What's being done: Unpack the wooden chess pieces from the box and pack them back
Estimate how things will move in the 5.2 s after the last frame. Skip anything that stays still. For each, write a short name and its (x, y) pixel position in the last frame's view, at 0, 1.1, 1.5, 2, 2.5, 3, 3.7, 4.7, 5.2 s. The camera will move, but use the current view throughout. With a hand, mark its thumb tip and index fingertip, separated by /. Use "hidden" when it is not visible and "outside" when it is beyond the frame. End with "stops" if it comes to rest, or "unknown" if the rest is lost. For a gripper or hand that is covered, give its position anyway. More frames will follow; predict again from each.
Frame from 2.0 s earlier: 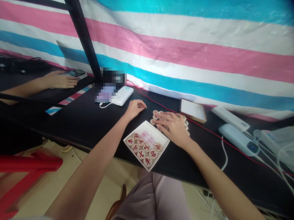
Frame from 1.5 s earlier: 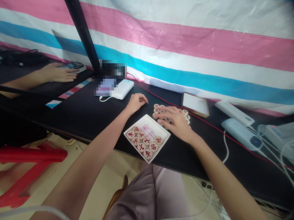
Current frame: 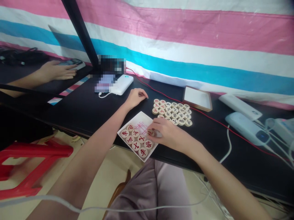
round wooden chess piece: (151, 133) (154, 115) hidden hidden hidden hidden hidden hidden hidden
round wooden chess piece: (130, 128) (130, 128) (130, 128) (130, 128) (127, 129) (138, 115) (150, 100) stops
round wooden chess piece: (135, 133) (135, 133) (135, 133) (135, 133) (135, 133) (135, 133) (135, 133) (133, 129) (138, 122)
right hand: (147, 136)/(148, 134) (156, 116)/(155, 113) (156, 117)/(153, 116) (155, 117)/(152, 117) (135, 126)/(132, 124) (138, 113)/(142, 113) (150, 100)/(151, 97) (132, 132)/(134, 129) (140, 124)/(137, 121)

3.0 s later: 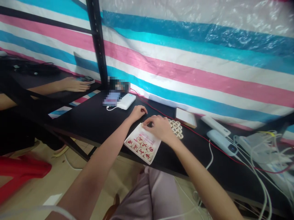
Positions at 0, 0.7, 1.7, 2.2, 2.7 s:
round wooden chess piece: (145, 125) (151, 116) (151, 116) (151, 116) hidden
round wooden chess piece: (139, 140) (139, 140) (137, 138) (142, 132) (149, 119)
right hand: (143, 125)/(145, 125) (151, 115)/(151, 114) (136, 140)/(138, 138) (144, 134)/(141, 132) (149, 119)/(149, 119)

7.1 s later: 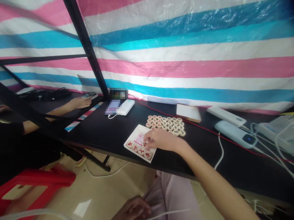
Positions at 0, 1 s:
white chess box tray: (141, 144) (130, 136)
round wooden chess piece: (147, 145) (149, 125)
right hand: (145, 147)/(145, 144) (149, 127)/(146, 124)

